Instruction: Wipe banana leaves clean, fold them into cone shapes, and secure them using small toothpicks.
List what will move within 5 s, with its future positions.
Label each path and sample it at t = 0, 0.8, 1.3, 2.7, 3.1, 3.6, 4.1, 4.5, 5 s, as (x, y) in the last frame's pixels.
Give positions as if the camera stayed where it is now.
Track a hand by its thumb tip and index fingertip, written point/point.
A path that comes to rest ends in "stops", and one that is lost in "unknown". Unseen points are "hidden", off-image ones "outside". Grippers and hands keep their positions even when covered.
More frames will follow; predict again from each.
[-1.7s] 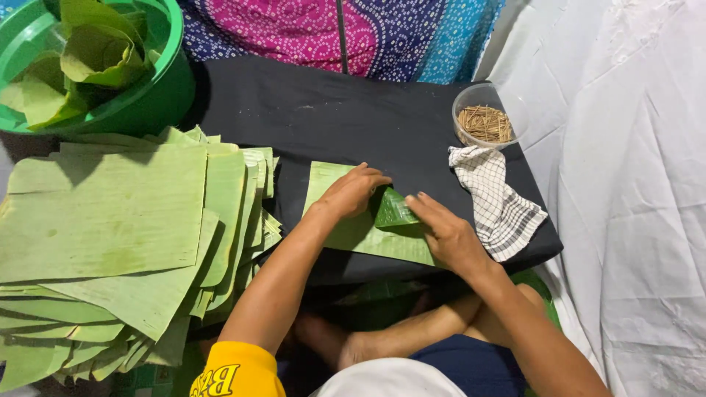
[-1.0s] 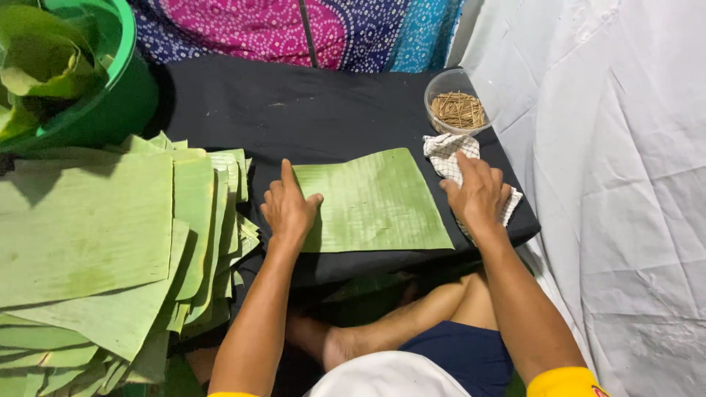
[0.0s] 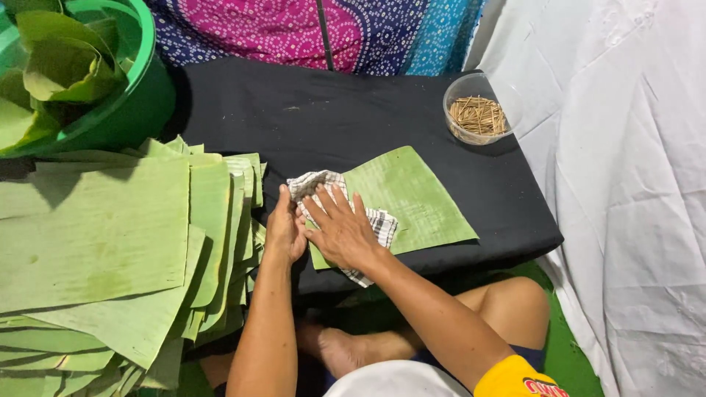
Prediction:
green banana leaf piece: (388, 207) (378, 213) (377, 214) (384, 199) (375, 209) (376, 214) (375, 211) stops
white checkered cloth: (340, 221) (433, 194) (464, 202) (342, 235) (391, 190) (404, 183) (404, 192) (398, 192) (396, 201)
left hand: (279, 187)/(304, 186) (314, 205)/(314, 192) (317, 204)/(318, 191) (328, 258)/(313, 231) (336, 255)/(310, 225) (338, 256)/(314, 226) (335, 257)/(310, 227) (345, 247)/(327, 218) (349, 246)/(329, 217)
right hand: (307, 231)/(308, 197) (402, 183)/(409, 158) (449, 189)/(449, 171) (319, 258)/(308, 230) (355, 198)/(358, 172) (408, 178)/(388, 160) (379, 187)/(379, 161) (399, 175)/(394, 157) (366, 195)/(366, 169)

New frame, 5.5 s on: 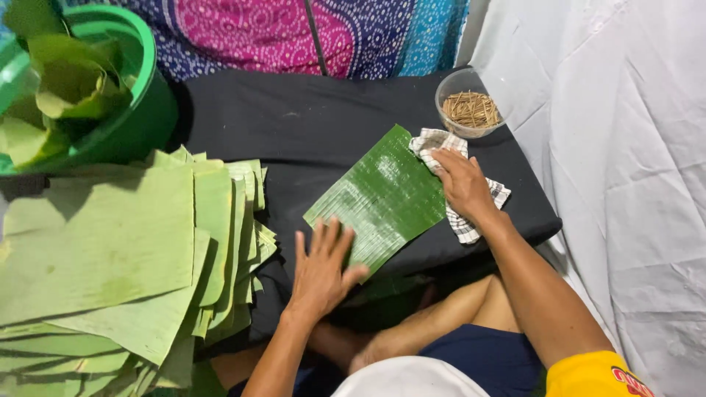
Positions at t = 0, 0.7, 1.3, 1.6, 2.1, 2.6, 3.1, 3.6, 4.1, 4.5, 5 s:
green banana leaf piece: (378, 202) (391, 178) (363, 173) (371, 189) (365, 188) (360, 190) (361, 194) stops
left hand: (358, 254)/(338, 220) (323, 224)/(330, 207) (290, 143)/(302, 143) (352, 182)/(345, 161) (365, 200)/(357, 176) (348, 179)/(343, 164) (353, 188)/(346, 164) (347, 168)/(348, 139) (347, 172)/(353, 168) (338, 178)/(351, 159) (338, 186)/(341, 171)
right hand: (439, 172)/(434, 153) (450, 182)/(457, 145) (423, 166)/(418, 153) (416, 180)/(410, 168) (405, 188)/(400, 142) (423, 203)/(391, 182) (418, 199)/(392, 179) (416, 205)/(390, 185) (411, 207)/(397, 165) (422, 197)/(398, 181) (411, 201)/(397, 192)

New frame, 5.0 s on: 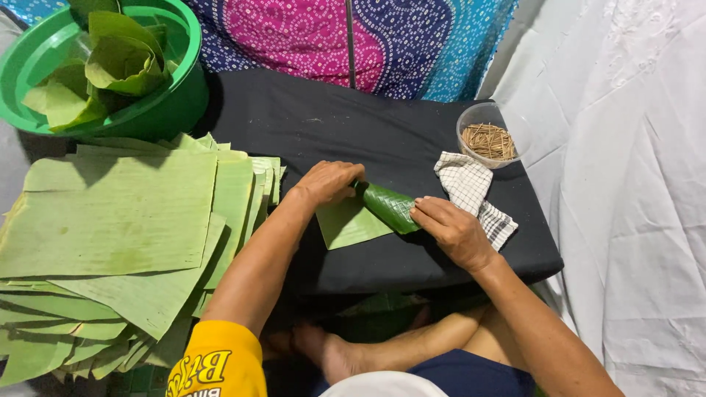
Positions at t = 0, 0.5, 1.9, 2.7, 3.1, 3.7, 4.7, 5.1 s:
green banana leaf piece: (377, 210) (381, 211) (404, 152) (367, 186) (367, 185) (397, 185) (364, 197) (358, 195)
left hand: (355, 195)/(361, 182) (355, 192)/(360, 183) (404, 211)/(374, 172) (389, 191)/(365, 170) (379, 192)/(336, 164) (365, 189)/(374, 171) (379, 188)/(373, 190) (347, 169)/(344, 173)
right hand: (428, 220)/(415, 209) (442, 219)/(423, 201) (400, 204)/(423, 173) (390, 223)/(402, 182) (396, 209)/(399, 197) (387, 224)/(393, 199) (394, 223)/(391, 190) (390, 236)/(399, 195)

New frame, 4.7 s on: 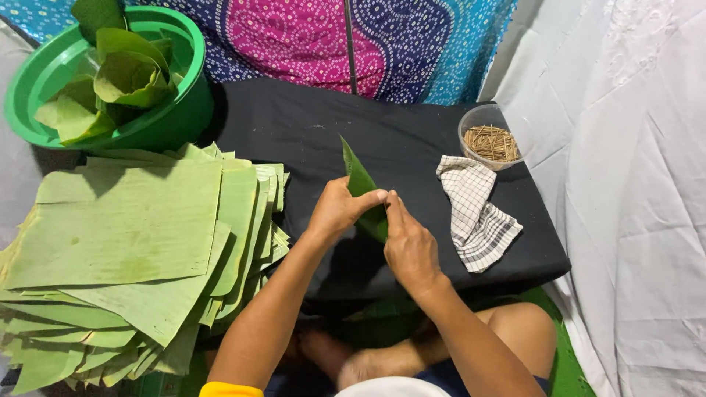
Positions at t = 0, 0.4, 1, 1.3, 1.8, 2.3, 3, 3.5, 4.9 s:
green banana leaf piece: (368, 201) (363, 199) (366, 192) (373, 202) (371, 209) (371, 215) (366, 215) stops
left hand: (384, 192)/(377, 194) (351, 173)/(348, 177) (366, 206)/(366, 196) (379, 199)/(375, 196) (374, 199)/(371, 196) (373, 242)/(376, 221) (374, 220)/(369, 213) (369, 215)/(367, 216) (377, 229)/(374, 222)
right hand: (400, 227)/(396, 193) (396, 240)/(404, 198) (410, 225)/(408, 202) (409, 223)/(399, 200) (400, 221)/(395, 200) (406, 228)/(397, 208) (406, 223)/(405, 213) (394, 231)/(394, 222) (411, 218)/(410, 213)

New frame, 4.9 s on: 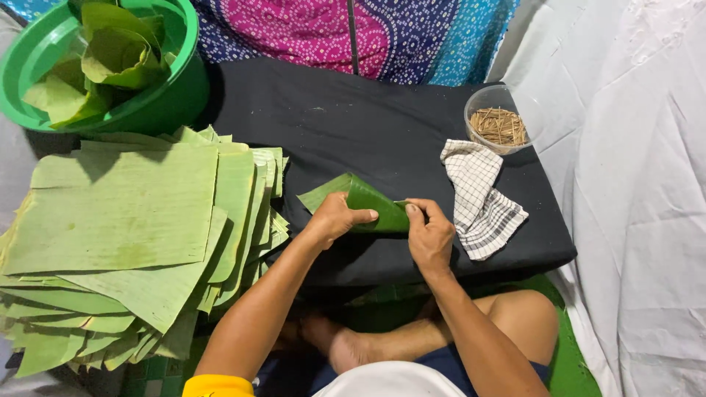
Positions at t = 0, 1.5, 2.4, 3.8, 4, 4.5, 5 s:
left hand: (376, 216)/(374, 209) (367, 199)/(365, 191) (380, 219)/(376, 207) (378, 216)/(373, 207) (376, 215)/(370, 210) (379, 218)/(375, 209) (380, 224)/(377, 212)
right hand: (410, 205)/(410, 200) (404, 224)/(396, 208) (416, 234)/(391, 215) (435, 210)/(423, 200) (441, 199)/(420, 201) (404, 227)/(398, 211) (403, 230)/(396, 214)

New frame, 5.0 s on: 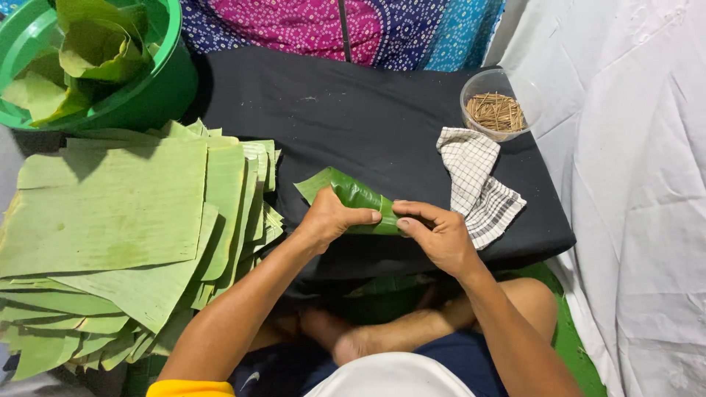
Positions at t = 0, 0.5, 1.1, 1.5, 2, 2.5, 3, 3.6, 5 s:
green banana leaf piece: (359, 204) (391, 176) (436, 141) (430, 144) (430, 151) (425, 149) (373, 168) (327, 198) (342, 208)
small wooden toothpick: hidden hidden hidden hidden hidden hidden (415, 184) (369, 200) (371, 206)
left hand: (378, 218)/(375, 206) (413, 183)/(408, 179) (461, 154)/(454, 148) (452, 155)/(447, 150) (453, 162)/(448, 158) (449, 159)/(443, 156) (396, 172)/(390, 172) (352, 199)/(345, 199) (355, 206)/(343, 195)
right hand: (402, 225)/(395, 208) (452, 183)/(448, 173) (524, 118)/(523, 110) (491, 137)/(490, 135) (493, 132)/(487, 131) (497, 118)/(496, 111) (419, 191)/(420, 188) (382, 216)/(377, 201) (380, 218)/(375, 205)

